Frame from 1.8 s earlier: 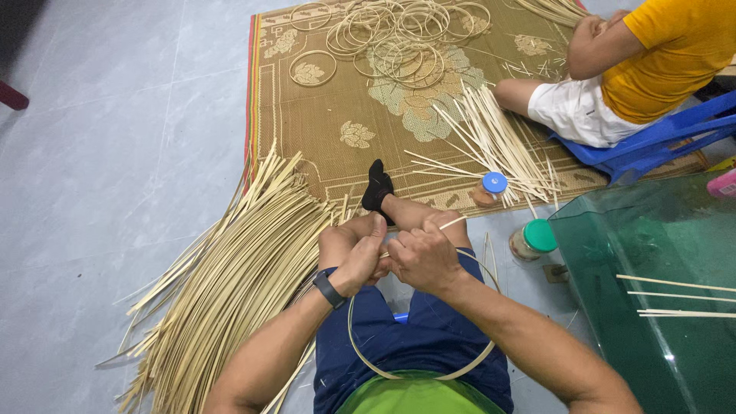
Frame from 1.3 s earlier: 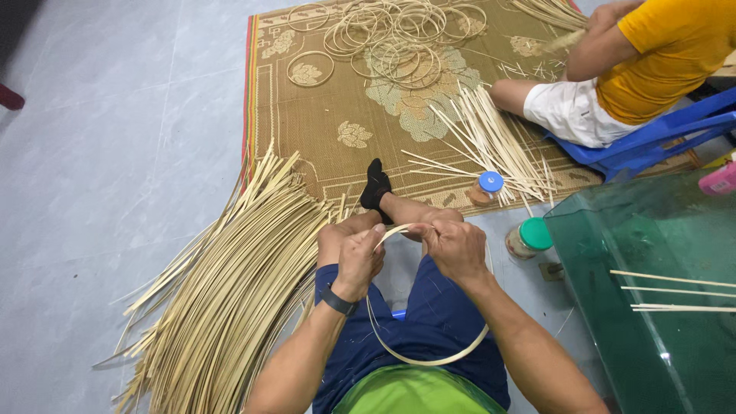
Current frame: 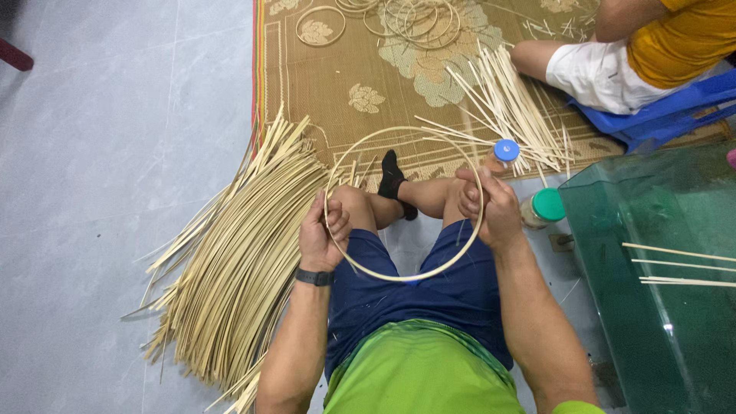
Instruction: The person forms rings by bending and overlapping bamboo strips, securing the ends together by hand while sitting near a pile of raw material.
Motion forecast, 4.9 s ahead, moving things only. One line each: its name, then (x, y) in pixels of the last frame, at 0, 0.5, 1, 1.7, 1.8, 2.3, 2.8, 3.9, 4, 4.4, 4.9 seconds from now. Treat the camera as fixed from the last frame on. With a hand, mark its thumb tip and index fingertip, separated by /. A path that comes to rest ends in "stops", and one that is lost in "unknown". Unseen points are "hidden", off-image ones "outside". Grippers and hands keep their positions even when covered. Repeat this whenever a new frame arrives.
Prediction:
bamboo strip ring: (404, 204) (387, 258) hidden hidden hidden hidden hidden hidden hidden hidden hidden
bamboo strip ring: hidden hidden hidden (321, 259) (314, 253) (337, 280) (484, 257) (394, 244) (415, 211) (420, 176) (435, 188)
thin bamboo binding strip: (471, 147) (422, 201) (453, 194) (473, 215) (465, 208) (544, 207) (642, 244) hidden hidden (466, 192) (488, 165)
left hand: (313, 192)/(331, 207) (311, 223)/(327, 238) (309, 270)/(309, 273) (317, 280)/(310, 275) (304, 270)/(298, 265) (332, 289)/(330, 279) (250, 299)/(252, 298) (397, 222)/(395, 229) (396, 206)/(399, 211) (396, 201)/(402, 199) (404, 208)/(410, 212)
right hand: (492, 168)/(467, 171) (432, 199)/(429, 195) (461, 206)/(464, 206) (474, 231)/(477, 239) (472, 230)/(474, 236) (515, 195)/(499, 184) (659, 222)/(709, 217) (423, 223)/(425, 206) (440, 208)/(452, 183) (447, 196)/(438, 190) (440, 193)/(443, 198)

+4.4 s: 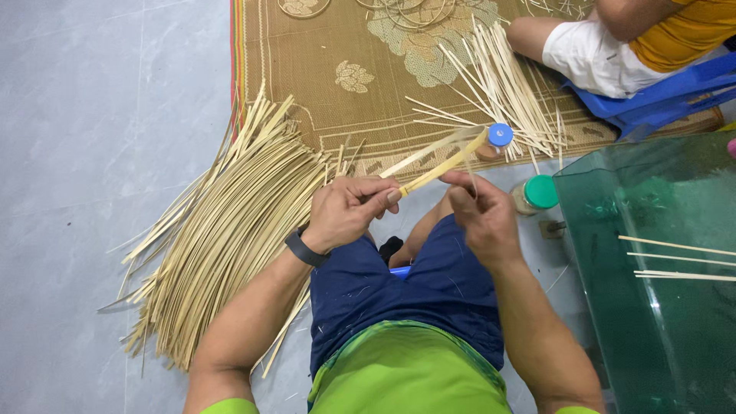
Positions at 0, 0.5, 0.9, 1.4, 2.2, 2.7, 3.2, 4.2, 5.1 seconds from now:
bamboo strip ring: (423, 168) (439, 181) (416, 149) (413, 145) (447, 214) (414, 190) (463, 255) (424, 209) (395, 195)
thin bamboo binding strip: (473, 186) (498, 157) (425, 197) (423, 198) (415, 206) (410, 218) (434, 259) (382, 217) (382, 222)
left hand: (396, 196)/(403, 193) (404, 202)/(411, 206) (389, 188)/(399, 190) (385, 184)/(397, 184) (415, 227)/(421, 232) (399, 214)/(405, 212) (436, 277)/(442, 277) (396, 233)/(407, 231) (389, 237)/(400, 238)
right hand: (452, 190)/(442, 183) (444, 187)/(446, 193) (459, 198)/(444, 200) (451, 214)/(439, 221) (412, 194)/(420, 194) (425, 235)/(419, 232) (413, 214)/(407, 224) (407, 219)/(401, 219) (402, 221)/(401, 221)

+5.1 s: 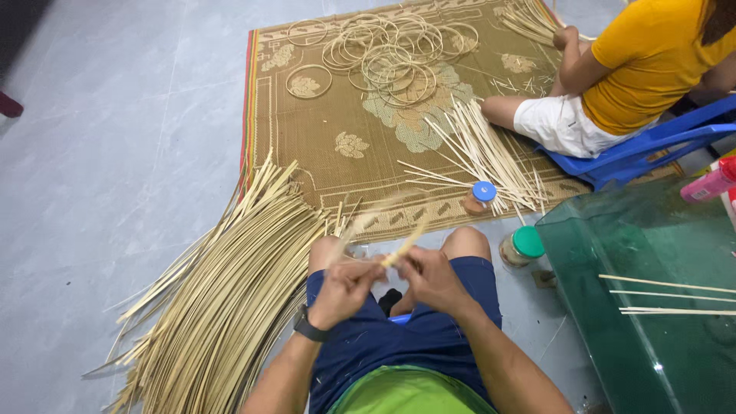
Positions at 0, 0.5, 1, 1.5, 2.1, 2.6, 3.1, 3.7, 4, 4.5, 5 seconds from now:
bamboo strip ring: (385, 236) (381, 252) (397, 336) (347, 310) (348, 320) (350, 326) (388, 235) (409, 266) (445, 281) (376, 214) (334, 161)
thin bamboo binding strip: (374, 260) (386, 247) (384, 258) (381, 268) (393, 265) (377, 250) (360, 233) (393, 269) (395, 238) (401, 244) (409, 250)
left hand: (381, 273)/(391, 273) (359, 260)/(356, 249) (364, 283)/(365, 282) (364, 264)/(370, 264) (384, 270)/(389, 270) (380, 270)/(385, 279) (351, 228)/(350, 225) (384, 258)/(384, 247) (404, 252)/(398, 252) (364, 236)/(365, 227) (386, 246)/(390, 240)
right hand: (392, 258)/(391, 260) (361, 259)/(352, 261) (365, 273)/(363, 270) (390, 261)/(387, 256) (393, 262)/(400, 260) (393, 277)/(396, 275) (442, 257)/(430, 263) (396, 284)/(408, 299) (395, 241)/(402, 245) (392, 232)/(400, 241) (368, 293)/(371, 293)

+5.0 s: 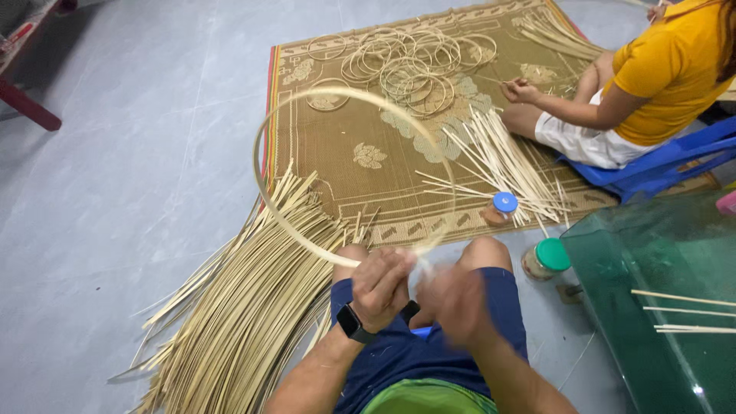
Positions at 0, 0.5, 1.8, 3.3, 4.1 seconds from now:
bamboo strip ring: (354, 177) (411, 284) (430, 293) (420, 302) (406, 271)
left hand: (402, 261)/(406, 255) (379, 248)/(387, 238) (372, 245)/(378, 263) (354, 254)/(357, 273) (343, 221)/(342, 244)
right hand: (381, 309)/(384, 309) (402, 261)/(405, 217) (445, 230)/(468, 245) (455, 228)/(445, 248) (474, 229)/(462, 259)

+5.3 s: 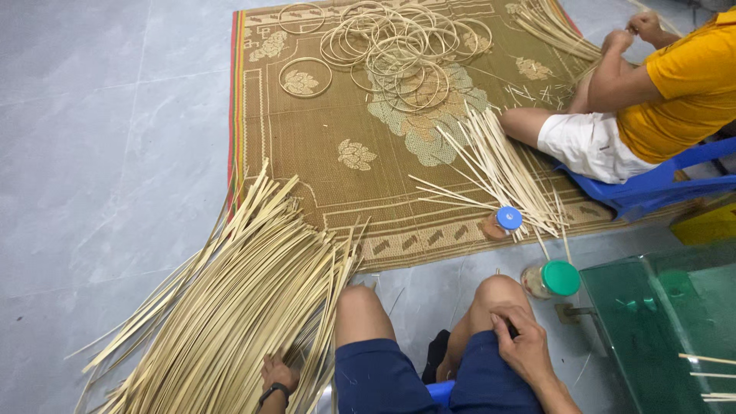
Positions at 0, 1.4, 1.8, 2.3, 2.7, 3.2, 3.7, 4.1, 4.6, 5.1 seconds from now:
bamboo strip ring: hidden (423, 336) (513, 360) (435, 396) (433, 383) (424, 386) (422, 394) (462, 393) (475, 362) (480, 305)
left hand: (297, 366)/(277, 338) (312, 373)/(308, 379) (223, 364)/(221, 359) (304, 318)/(308, 338) (385, 317)/(382, 327) (430, 343)/(428, 353) (433, 373)/(436, 378) (444, 351)/(451, 363) (436, 343)/(449, 350) (398, 278)/(420, 287)
right hand: (497, 316)/(496, 308) (606, 299)/(639, 295) (731, 326)/outside (499, 317)/(498, 300) (493, 347)/(472, 346) (464, 372)/(439, 369) (455, 392)/(454, 382) (502, 352)/(509, 346) (545, 303)/(536, 311) (615, 286)/(589, 277)

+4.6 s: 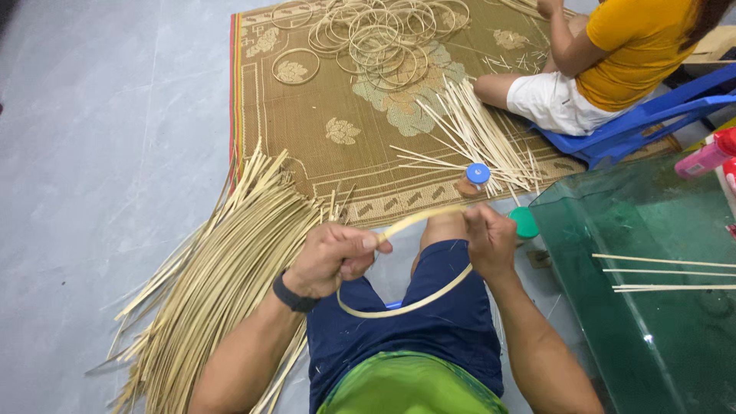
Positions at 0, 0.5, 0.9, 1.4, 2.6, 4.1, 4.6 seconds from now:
bamboo strip ring: (408, 261) (417, 218) (408, 162) (424, 174) (383, 279) (375, 275) (386, 273)
left hand: (368, 240)/(383, 248) (347, 200)/(365, 206) (374, 200)/(391, 195) (386, 195)/(405, 190) (326, 259)/(320, 273) (381, 261)/(383, 267) (373, 266)/(376, 280)
right hand: (468, 210)/(471, 225) (532, 194)/(518, 193) (573, 239)/(558, 247) (497, 248)/(494, 248) (433, 236)/(434, 218) (407, 261)/(406, 248) (412, 261)/(414, 249)

